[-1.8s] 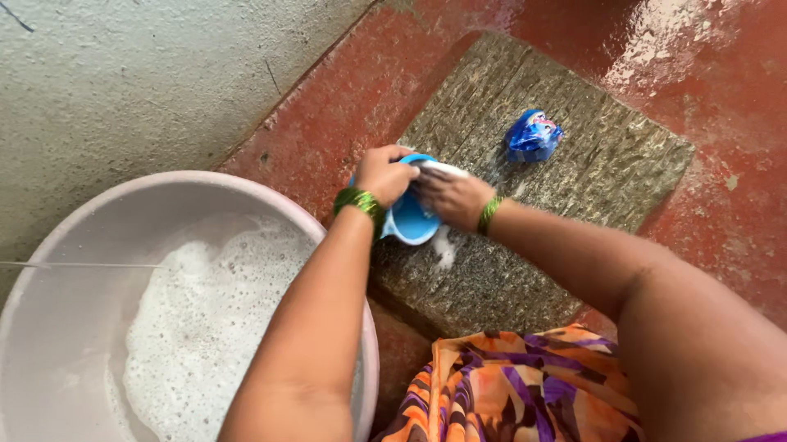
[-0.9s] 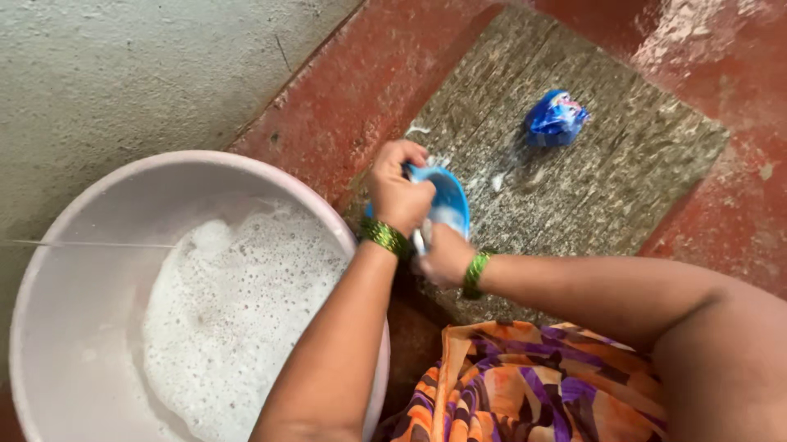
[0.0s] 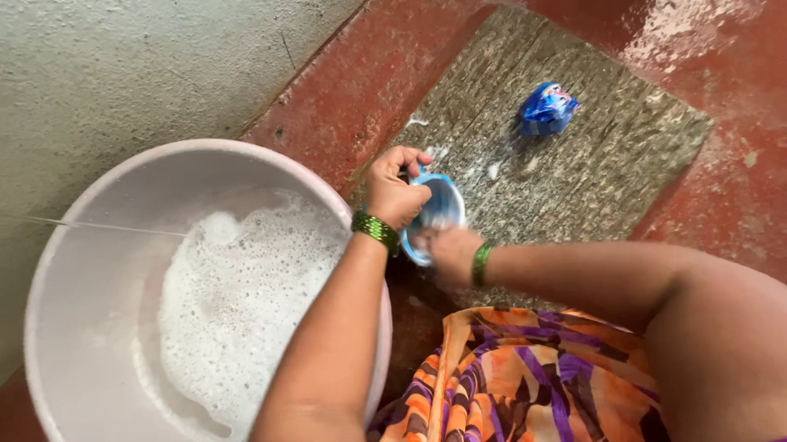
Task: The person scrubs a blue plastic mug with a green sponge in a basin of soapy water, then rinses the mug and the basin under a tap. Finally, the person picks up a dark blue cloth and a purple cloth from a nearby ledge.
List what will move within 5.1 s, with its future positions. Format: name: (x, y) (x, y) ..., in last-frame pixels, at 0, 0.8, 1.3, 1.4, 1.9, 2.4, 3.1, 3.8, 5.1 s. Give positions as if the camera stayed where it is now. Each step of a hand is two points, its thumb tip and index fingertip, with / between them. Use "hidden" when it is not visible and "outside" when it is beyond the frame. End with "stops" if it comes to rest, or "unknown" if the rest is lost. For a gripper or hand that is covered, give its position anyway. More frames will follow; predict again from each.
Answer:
blue plastic mug: (433, 214) (440, 221) (446, 216) (444, 231) (440, 225) (451, 228) (448, 231) (442, 231) (433, 235)
green scrub sponge: (427, 233) (424, 256) (438, 250) (454, 198) (439, 219) (450, 211) (449, 204) (441, 199) (527, 144)
left hand: (421, 184)/(416, 172) (413, 198)/(425, 184) (424, 197)/(439, 177) (425, 205)/(441, 184) (430, 200)/(429, 173) (437, 200)/(439, 191) (436, 205)/(434, 197) (426, 204)/(424, 193) (478, 276)/(457, 249)
right hand: (444, 265)/(418, 239) (440, 277)/(428, 254) (438, 271)/(418, 245) (455, 276)/(424, 243) (433, 273)/(425, 246) (419, 251)/(417, 250) (415, 244)/(411, 240) (407, 235)/(399, 231) (507, 140)/(509, 127)

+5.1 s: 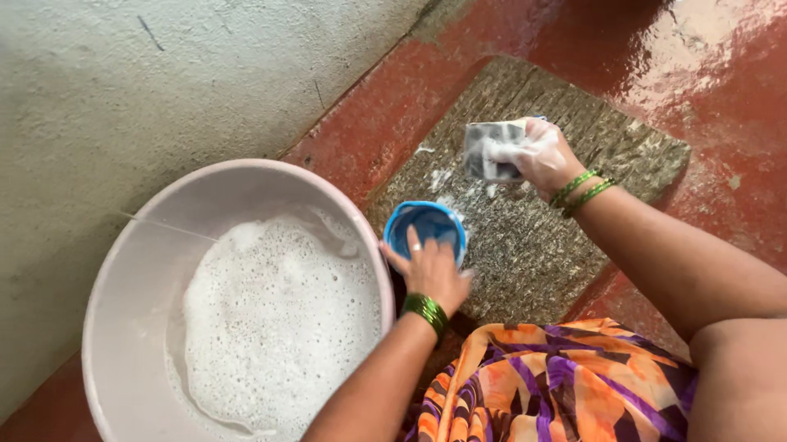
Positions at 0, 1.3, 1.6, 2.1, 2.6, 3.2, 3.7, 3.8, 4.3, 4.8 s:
blue plastic mug: (424, 235) (244, 362) (238, 346) (251, 347) (244, 313) (243, 336) (236, 321) (264, 313) (206, 284) (180, 347)
green scrub sponge: (494, 151) (192, 311) (168, 310) (176, 326) (209, 262) (183, 282) (195, 270) (164, 307) (177, 359) (181, 297)
left hand: (464, 271)/(446, 248) (90, 339)/(174, 317) (74, 354)/(170, 322) (98, 336)/(169, 320) (119, 317)/(159, 316) (102, 331)/(139, 318) (96, 320)/(144, 323) (166, 295)/(198, 314) (132, 314)/(164, 293) (132, 339)/(186, 287)
right hand: (478, 147)/(480, 139) (197, 314)/(143, 300) (165, 312)/(125, 288) (173, 309)/(129, 283) (175, 273)/(157, 240) (172, 285)/(144, 245) (153, 271)/(127, 239) (157, 291)/(109, 267) (169, 331)/(141, 328) (189, 303)/(147, 282)

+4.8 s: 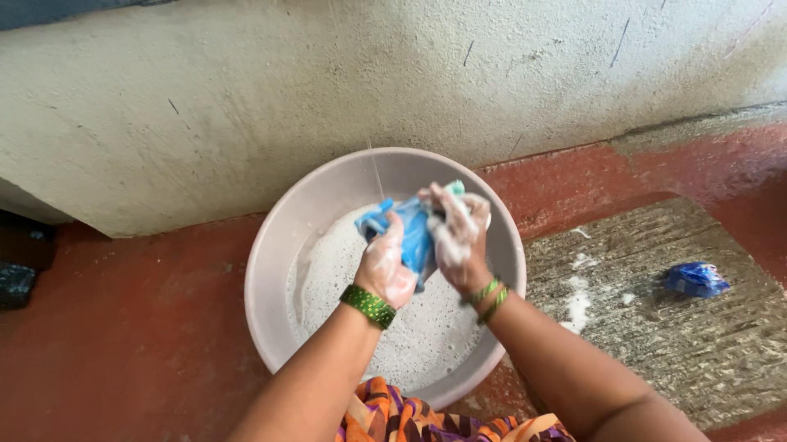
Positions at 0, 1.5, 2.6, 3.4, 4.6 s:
blue plastic mug: (408, 233) (423, 218) (420, 221) (426, 215) (405, 195)
green scrub sponge: (449, 204) (433, 254) (476, 202) (435, 227) (419, 226)
left hand: (401, 206)/(438, 205) (416, 225)/(438, 220) (436, 275)/(436, 273) (429, 262)/(447, 236) (433, 242)/(437, 230)
right hand: (449, 210)/(443, 182) (457, 231)/(445, 224) (467, 214)/(458, 204) (462, 205)/(448, 201) (437, 205)/(435, 215)

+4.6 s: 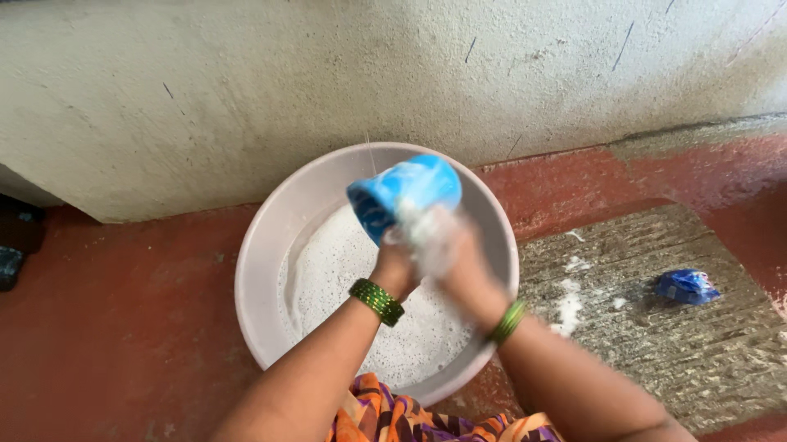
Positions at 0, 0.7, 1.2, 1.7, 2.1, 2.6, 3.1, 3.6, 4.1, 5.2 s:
blue plastic mug: (406, 196) (414, 210) (424, 211) (349, 242) (342, 284) (364, 288) (373, 289) (435, 305) (431, 257) (389, 258)
green scrub sponge: (419, 227) (467, 188) (477, 170) (586, 240) (574, 282) stops
left hand: (433, 244)/(438, 232) (424, 260)/(431, 252) (426, 236)/(426, 230) (367, 265)/(370, 251) (359, 316)/(355, 313) (374, 328)/(379, 314) (322, 239)/(324, 221) (354, 341)/(361, 320) (351, 330)/(354, 308) (351, 283)/(346, 278)
right hand: (438, 207)/(435, 217) (462, 192)/(453, 194) (495, 179)/(474, 176) (555, 229)/(565, 215) (460, 272)/(453, 284) (412, 294)/(404, 302) (399, 266)/(388, 275) (412, 285)/(427, 278) (438, 284)/(439, 272) (385, 221)/(394, 234)

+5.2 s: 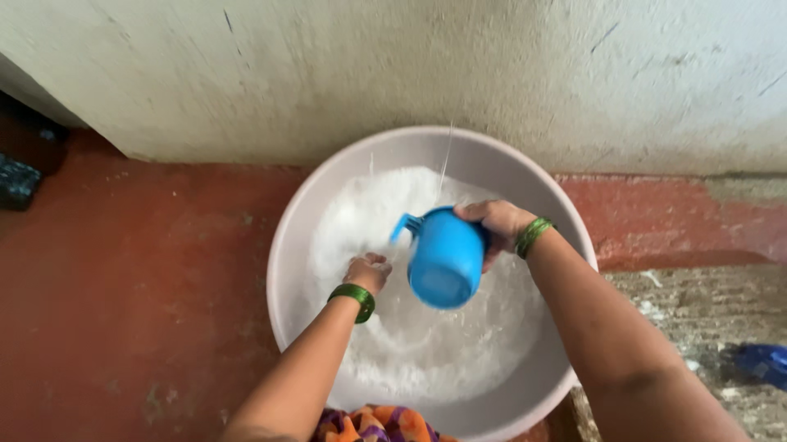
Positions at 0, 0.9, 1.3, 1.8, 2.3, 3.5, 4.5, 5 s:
blue plastic mug: (445, 255) (446, 122) (470, 107) (425, 101) (343, 58) hidden hidden hidden
green scrub sponge: (613, 321) (613, 321) (613, 321) (613, 321) (613, 321) (613, 321) (613, 321) (603, 304)
left hand: (390, 268)/(384, 260) (290, 281)/(296, 237) (288, 279)/(298, 241) (285, 271)/(294, 239) (293, 271)/(302, 249) (363, 285)/(362, 270) (399, 299)/(402, 296) (467, 340)/(457, 331)
right hand: (455, 214)/(454, 230) (465, 122)/(471, 122) (513, 105)/(488, 107) (432, 67)/(452, 71) outside/(376, 6) (450, 275)/(455, 266) (456, 269)/(457, 266) (581, 318)/(596, 311)

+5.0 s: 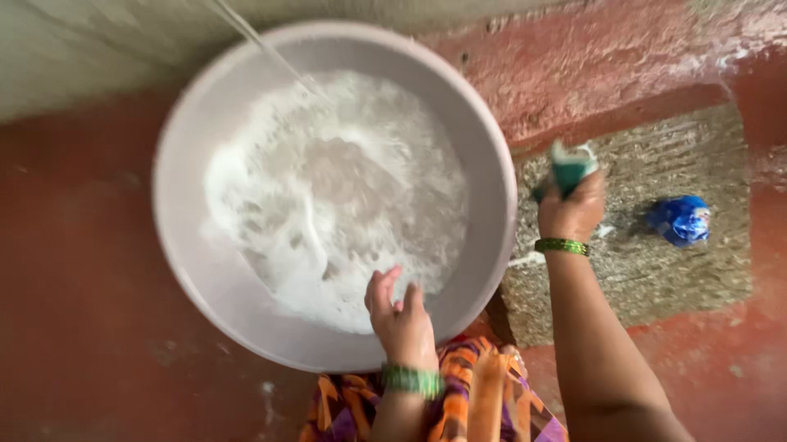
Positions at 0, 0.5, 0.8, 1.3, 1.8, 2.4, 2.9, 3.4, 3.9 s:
green scrub sponge: (569, 169) (461, 196) (414, 207) (425, 165) (513, 157) (729, 185) (655, 220) (644, 180) (436, 304)
blue detergent packet: (679, 220) (679, 220) (679, 220) (679, 220) (679, 220) (679, 220) (679, 220) (698, 154) (366, 363)
left hand: (414, 279)/(401, 264) (414, 273)/(401, 258) (411, 272)/(402, 260) (421, 269)/(410, 257) (447, 267)/(437, 254) (470, 264)/(464, 251) (478, 265)/(470, 254) (475, 275)/(469, 262) (434, 291)/(426, 278)
right hand: (541, 175)/(558, 164) (434, 206)/(452, 183) (415, 201)/(426, 183) (433, 178)/(434, 176) (521, 159)/(540, 145) (744, 207)/(721, 197) (651, 215)/(662, 208) (665, 200)/(664, 192) (523, 221)/(482, 213)

